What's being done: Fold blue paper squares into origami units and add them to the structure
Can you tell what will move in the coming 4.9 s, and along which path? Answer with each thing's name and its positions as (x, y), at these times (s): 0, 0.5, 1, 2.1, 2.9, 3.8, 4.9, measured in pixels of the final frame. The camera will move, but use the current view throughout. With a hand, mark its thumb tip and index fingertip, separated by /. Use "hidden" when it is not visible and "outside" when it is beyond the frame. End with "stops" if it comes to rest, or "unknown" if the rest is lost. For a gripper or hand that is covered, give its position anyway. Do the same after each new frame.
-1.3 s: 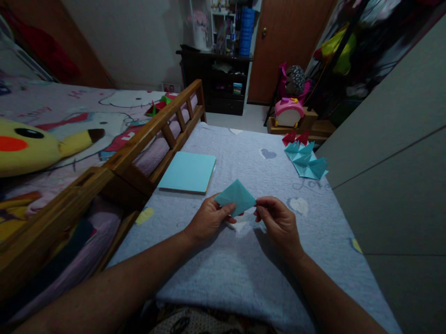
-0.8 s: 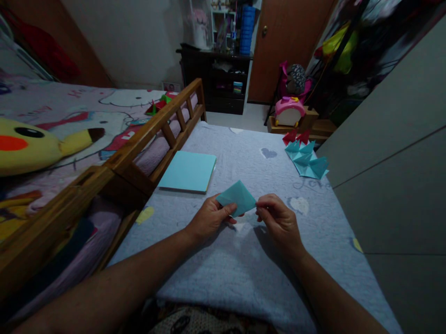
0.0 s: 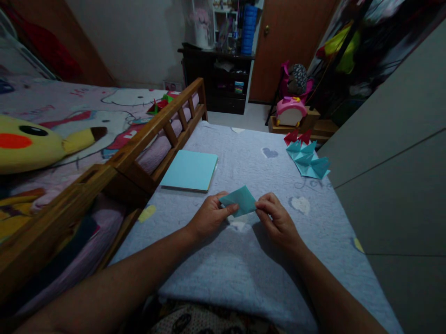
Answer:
folded blue paper square: (240, 201) (240, 201) (239, 202) (240, 206) (240, 213) (243, 208) (243, 207)
left hand: (243, 206)/(240, 208) (241, 208)/(236, 193) (240, 209)/(234, 185) (241, 213)/(237, 191) (241, 219)/(235, 211) (236, 217)/(244, 217) (235, 216)/(247, 208)
right hand: (257, 210)/(252, 211) (258, 208)/(258, 205) (257, 210)/(255, 202) (255, 218)/(251, 217) (254, 220)/(250, 213) (257, 211)/(256, 207) (253, 207)/(249, 213)

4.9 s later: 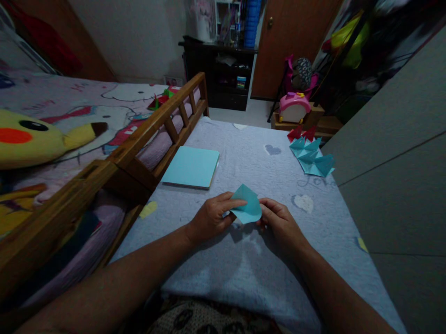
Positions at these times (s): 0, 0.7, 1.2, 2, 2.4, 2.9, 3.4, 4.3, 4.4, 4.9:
folded blue paper square: (246, 204) (246, 200) (242, 210) (244, 200) (244, 201) (245, 201) (244, 202) (244, 200) (246, 201) (239, 193)
left hand: (237, 214)/(250, 206) (237, 214)/(250, 207) (239, 220)/(241, 215) (246, 211)/(235, 184) (247, 212)/(237, 186) (245, 208)/(237, 184) (246, 211)/(237, 185) (246, 211)/(239, 185) (247, 211)/(239, 184) (244, 204)/(237, 196)
right hand: (256, 205)/(252, 211) (259, 215)/(260, 202) (259, 221)/(255, 220) (251, 214)/(248, 212) (252, 216)/(244, 213) (252, 217)/(246, 212) (252, 214)/(248, 216) (251, 207)/(253, 208) (253, 206)/(253, 207) (252, 209)/(255, 209)

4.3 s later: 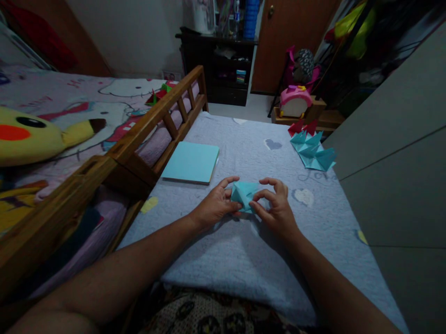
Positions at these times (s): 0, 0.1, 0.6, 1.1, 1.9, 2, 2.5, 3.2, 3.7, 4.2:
folded blue paper square: (245, 195) (246, 196) (239, 188) (239, 195) (238, 198) (239, 195) (241, 196) (243, 195) stops
left hand: (246, 206)/(239, 180) (247, 205)/(239, 178) (244, 198)/(237, 190) (246, 203)/(239, 199) (246, 205)/(245, 199) (246, 205)/(245, 199) (250, 207)/(249, 202) (251, 208)/(248, 205) (249, 206)/(250, 201) (248, 205)/(249, 201)
right hand: (252, 201)/(253, 202) (253, 200)/(253, 201) (253, 203)/(255, 203) (254, 206)/(255, 198) (251, 209)/(248, 205) (251, 210)/(251, 200) (252, 209)/(245, 198) (253, 210)/(244, 208) (254, 209)/(246, 204) (253, 206)/(252, 205)

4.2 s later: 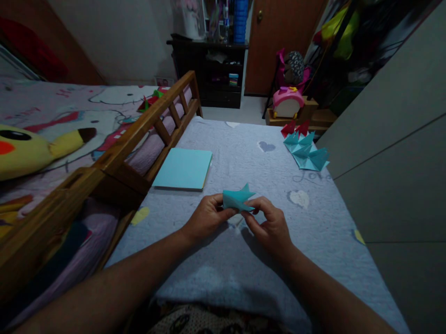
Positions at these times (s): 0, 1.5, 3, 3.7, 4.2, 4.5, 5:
folded blue paper square: (238, 199) (237, 203) (238, 206) (236, 208) (234, 213) (234, 218) (238, 220)
left hand: (242, 211)/(242, 206) (240, 217)/(242, 207) (245, 220)/(244, 214) (247, 219)/(240, 218) (240, 218)/(240, 195) (243, 220)/(240, 210) (244, 220)/(238, 224)

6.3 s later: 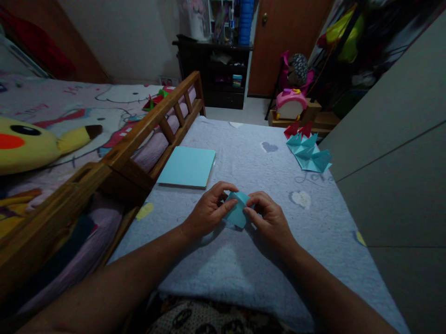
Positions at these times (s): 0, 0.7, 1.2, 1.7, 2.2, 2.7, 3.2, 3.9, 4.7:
left hand: (236, 202)/(238, 194) (234, 202)/(237, 201) (234, 200)/(232, 203) (234, 197)/(228, 199) (234, 196)/(226, 196) (234, 198)/(226, 198) (235, 199)/(229, 199) (238, 203)/(236, 187) (237, 195)/(234, 206)
right hand: (246, 209)/(247, 212) (246, 211)/(246, 215) (243, 213)/(244, 216) (243, 214)/(244, 219) (244, 214)/(248, 197) (243, 212)/(248, 191) (240, 213)/(241, 212) (243, 211)/(244, 214) (244, 210)/(245, 212)

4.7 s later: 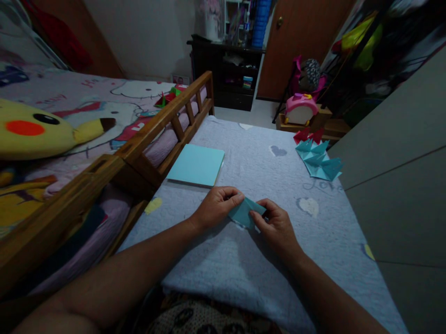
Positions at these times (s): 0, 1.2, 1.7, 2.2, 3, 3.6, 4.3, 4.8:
folded blue paper square: (245, 211) (244, 213) (243, 213) (246, 215) (247, 201) (244, 202) (254, 192) (252, 195)
left hand: (247, 197)/(242, 207) (240, 201)/(241, 202) (241, 199)/(239, 195) (250, 202)/(245, 208) (252, 216)/(249, 209) (249, 213)/(248, 211) (252, 208)/(249, 198) (250, 198)/(245, 196)
right hand: (251, 213)/(252, 215) (250, 214)/(252, 216) (250, 213)/(252, 214) (249, 213)/(250, 216) (252, 210)/(251, 219) (254, 208)/(258, 217) (261, 203)/(263, 204) (258, 205)/(260, 207)

